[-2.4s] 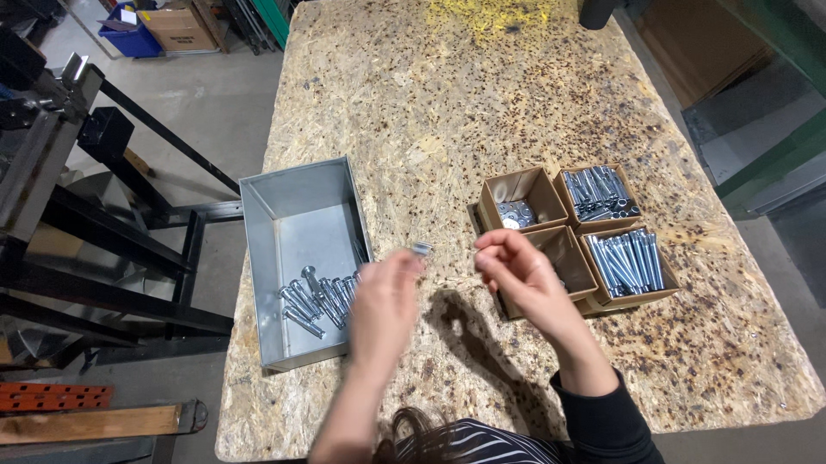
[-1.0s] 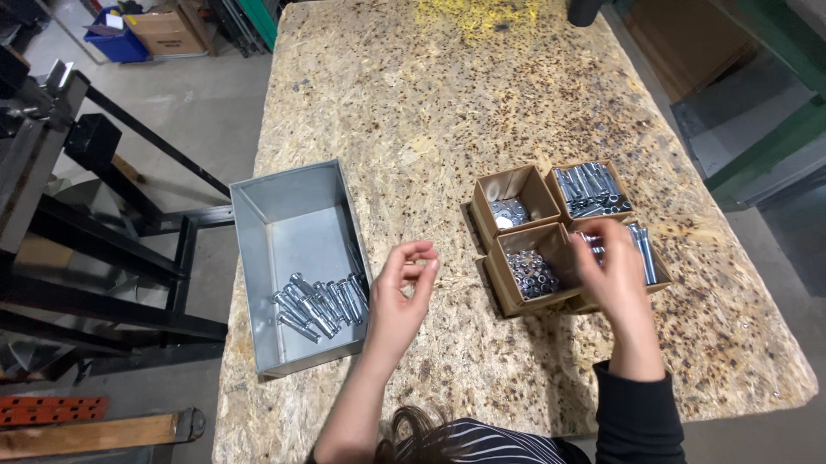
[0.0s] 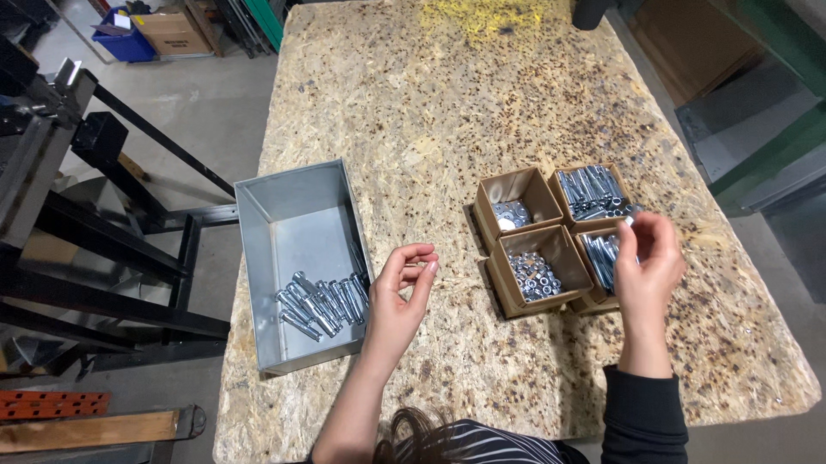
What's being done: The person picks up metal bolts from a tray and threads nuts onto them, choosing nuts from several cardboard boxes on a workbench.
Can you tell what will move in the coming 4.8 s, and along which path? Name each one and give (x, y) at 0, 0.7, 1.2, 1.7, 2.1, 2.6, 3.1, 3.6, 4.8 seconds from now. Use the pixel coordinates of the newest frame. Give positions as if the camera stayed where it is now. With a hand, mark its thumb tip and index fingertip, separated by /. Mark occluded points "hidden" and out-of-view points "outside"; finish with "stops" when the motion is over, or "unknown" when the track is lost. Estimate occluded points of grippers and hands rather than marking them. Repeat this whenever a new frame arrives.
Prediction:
silver threaded bolt: (632, 217) (464, 251) (464, 272) (461, 254) (445, 248) (446, 247) (453, 249) (460, 257) (448, 255)
slotted metal sleeve: hidden hidden hidden hidden hidden hidden (594, 174) (499, 218) (451, 252)
left hand: (435, 268)/(433, 249) (457, 277)/(450, 258) (450, 273)/(445, 252) (451, 287)/(456, 280) (441, 279)/(444, 272) (441, 279)/(442, 271) (446, 280)/(448, 274) (449, 283)/(451, 277) (430, 274)/(430, 258)
right hand: (624, 226)/(627, 220) (469, 258)/(479, 221) (454, 281)/(459, 229) (463, 277)/(471, 226) (602, 191)/(616, 179) (600, 191)/(607, 188) (586, 189)/(583, 178) (489, 238)/(484, 217) (499, 226)/(495, 209)

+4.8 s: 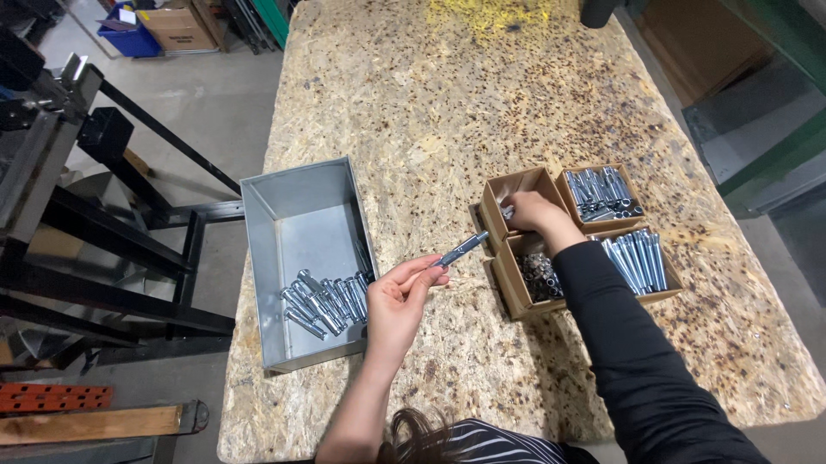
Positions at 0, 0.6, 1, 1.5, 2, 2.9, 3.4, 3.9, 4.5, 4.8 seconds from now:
silver threaded bolt: (458, 253) (458, 252) (459, 250) (475, 255) (473, 262) (465, 249) (450, 241) (451, 242) (461, 252) (462, 255)
slotted metal sleeve: (461, 250) (461, 249) (462, 249) (476, 254) (476, 261) (467, 248) (451, 240) (453, 240) (464, 251) (465, 253)
flat metal washer: hidden hidden (514, 208) (511, 231) (502, 251) (486, 237) (468, 223) (469, 226) (485, 240) (487, 245)
silver hex nut: hidden hidden hidden hidden hidden hidden hidden (524, 257) (492, 238) (494, 242)
right hand: (507, 225)/(503, 208) (510, 216)/(504, 216) (519, 208)/(510, 203) (518, 228)/(521, 210) (508, 245)/(506, 228) (531, 281)/(532, 265) (539, 270)/(538, 269) (530, 265)/(524, 256) (495, 248)/(490, 228) (496, 249)/(491, 231)

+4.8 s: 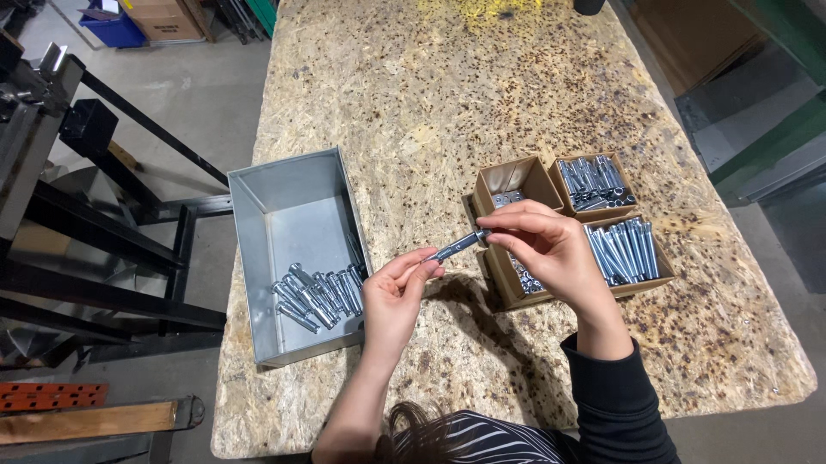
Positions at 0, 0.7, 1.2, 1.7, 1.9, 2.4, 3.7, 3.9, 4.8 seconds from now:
silver threaded bolt: (453, 247) (450, 247) (447, 244) (453, 251) (450, 246) (452, 247) (453, 253) (454, 253) (454, 270)
slotted metal sleeve: (457, 246) (453, 246) (450, 243) (457, 250) (453, 245) (456, 244) (458, 252) (459, 250) (458, 268)
flat metal washer: (479, 237) (476, 235) (470, 231) (479, 241) (476, 236) (478, 235) (480, 244) (483, 241) (480, 257)
silver hex nut: (485, 235) (481, 233) (476, 229) (485, 238) (480, 233) (482, 233) (485, 241) (487, 239) (353, 245)
left hand: (433, 266)/(433, 248) (428, 264)/(428, 246) (425, 263)/(425, 245) (430, 266)/(431, 247) (425, 264)/(425, 246) (430, 263)/(430, 245) (434, 267)/(434, 248) (438, 270)/(437, 251) (463, 284)/(457, 265)
right hand: (487, 241)/(482, 223) (492, 241)/(482, 224) (476, 236)/(464, 218) (484, 237)/(477, 238) (486, 235)/(481, 221) (484, 238)/(479, 215) (489, 245)/(483, 245) (487, 237)/(483, 246) (482, 241)/(495, 279)

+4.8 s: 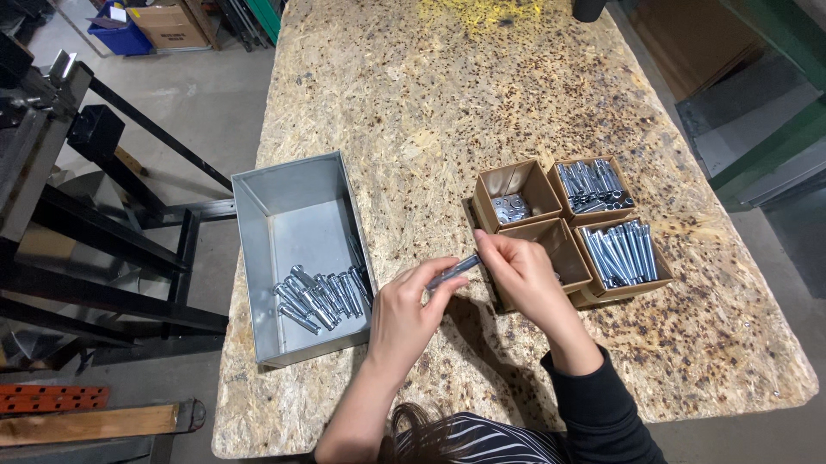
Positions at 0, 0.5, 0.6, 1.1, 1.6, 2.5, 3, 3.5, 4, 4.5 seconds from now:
silver threaded bolt: (453, 271) (303, 262) (293, 266) hidden hidden hidden hidden hidden hidden hidden
slotted metal sleeve: (457, 269) (303, 264) hidden hidden hidden hidden hidden hidden hidden hidden
flat metal washer: (479, 258) (299, 254) (293, 263) hidden hidden hidden hidden hidden hidden hidden
silver hex nut: (354, 247) (298, 250) (290, 259) hidden hidden hidden hidden hidden hidden hidden
silver threaded bolt: hidden hidden hidden hidden hidden hidden hidden (612, 224) (493, 236) (440, 207)
left hand: (462, 284)/(456, 266) (306, 266)/(303, 281) (298, 268)/(295, 284) (304, 310)/(296, 312) (317, 267)/(302, 274) (441, 245)/(440, 237) (458, 248)/(458, 240) (470, 254)/(470, 245) (485, 261)/(485, 242) (436, 238)/(441, 226)
right hand: (481, 242)/(494, 280) (464, 257)/(471, 279) (462, 261)/(467, 280) (459, 272)/(459, 284) (489, 259)/(489, 261) (603, 240)/(608, 236) (609, 259)/(609, 259) (613, 219)/(625, 204) (496, 227)/(509, 194) (606, 176)/(607, 171)

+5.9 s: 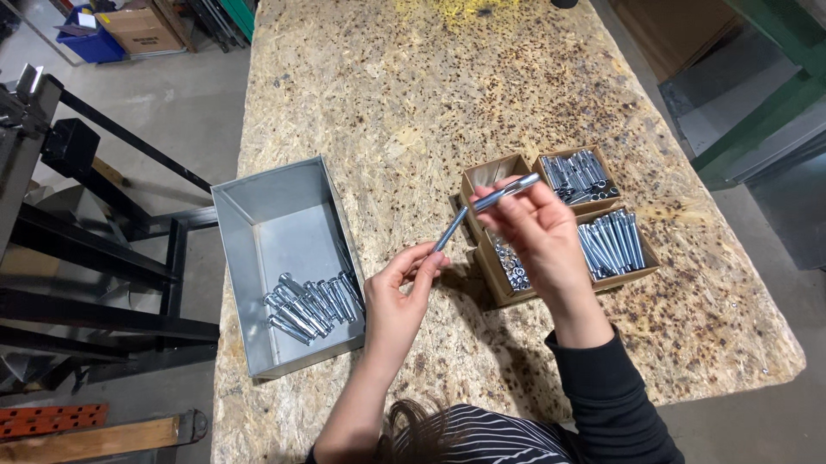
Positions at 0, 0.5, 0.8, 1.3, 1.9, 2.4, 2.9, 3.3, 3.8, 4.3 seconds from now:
silver threaded bolt: (450, 231) (450, 239) (441, 240) (406, 228) (406, 230) (415, 230) (450, 249) (450, 254) (430, 242) (426, 241)
slotted metal sleeve: (505, 192) (491, 203) (440, 237) (406, 226) (406, 230) (415, 230) (450, 249) (450, 254) (430, 242) (426, 241)
flat metal washer: hidden hidden hidden hidden hidden (479, 185) (458, 215) (456, 227) (436, 220) (433, 222)
left hand: (439, 259)/(441, 246) (436, 264)/(438, 248) (450, 272)/(445, 249) (423, 256)/(417, 239) (422, 259)/(414, 241) (429, 259)/(423, 243) (455, 283)/(453, 263) (450, 284)/(456, 269) (429, 269)/(434, 254) (422, 268)/(426, 249)
right hand: (505, 203)/(500, 185) (487, 210)/(480, 192) (444, 250)/(439, 236) (498, 209)/(502, 195) (491, 200)/(489, 199) (482, 183)/(475, 178) (464, 227)/(456, 213) (461, 239)/(453, 229) (510, 248)/(511, 238) (511, 264)/(508, 249)

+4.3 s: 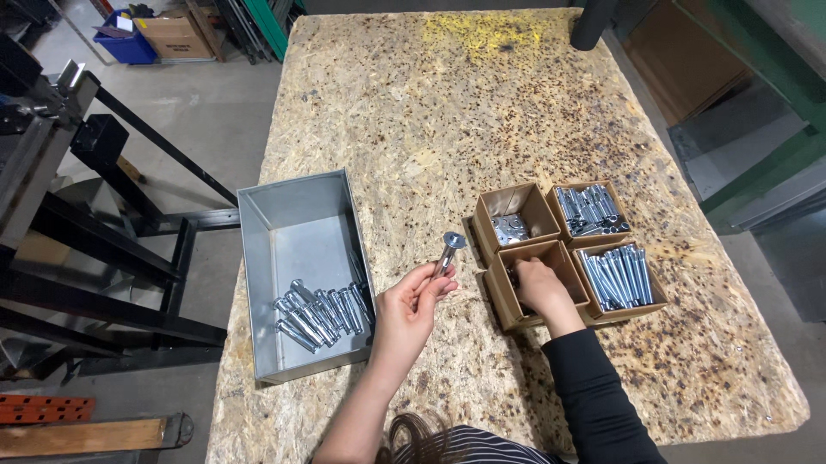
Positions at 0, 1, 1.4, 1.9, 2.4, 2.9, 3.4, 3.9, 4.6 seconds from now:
silver threaded bolt: (447, 258) (470, 271) (472, 273) (474, 280) (472, 274) (465, 270) (469, 274) (471, 275) (472, 282)
slotted metal sleeve: (447, 258) (470, 271) (472, 273) (475, 280) (473, 274) (467, 270) (472, 273) (474, 274) (475, 281)
flat metal washer: (454, 240) (486, 261) (486, 263) (495, 277) (493, 268) (486, 261) (493, 265) stops
silver hex nut: hidden (534, 234) (495, 261) (502, 275) (498, 267) (493, 259) (498, 264) stops
left hand: (441, 283)/(446, 266) (462, 297)/(464, 277) (463, 297)/(463, 275) (455, 299)/(463, 282) (460, 297)/(463, 281) (454, 293)/(456, 275) (457, 294)/(456, 278) (459, 295)/(460, 279) (467, 299)/(464, 280)
right hand: (520, 289)/(518, 274) (537, 243)/(535, 225) (501, 273)/(503, 261) (497, 282)/(498, 267) (503, 270)/(492, 259) (507, 269)/(492, 251) (505, 271)/(491, 256) (500, 273)/(494, 267) (496, 269)/(508, 285)

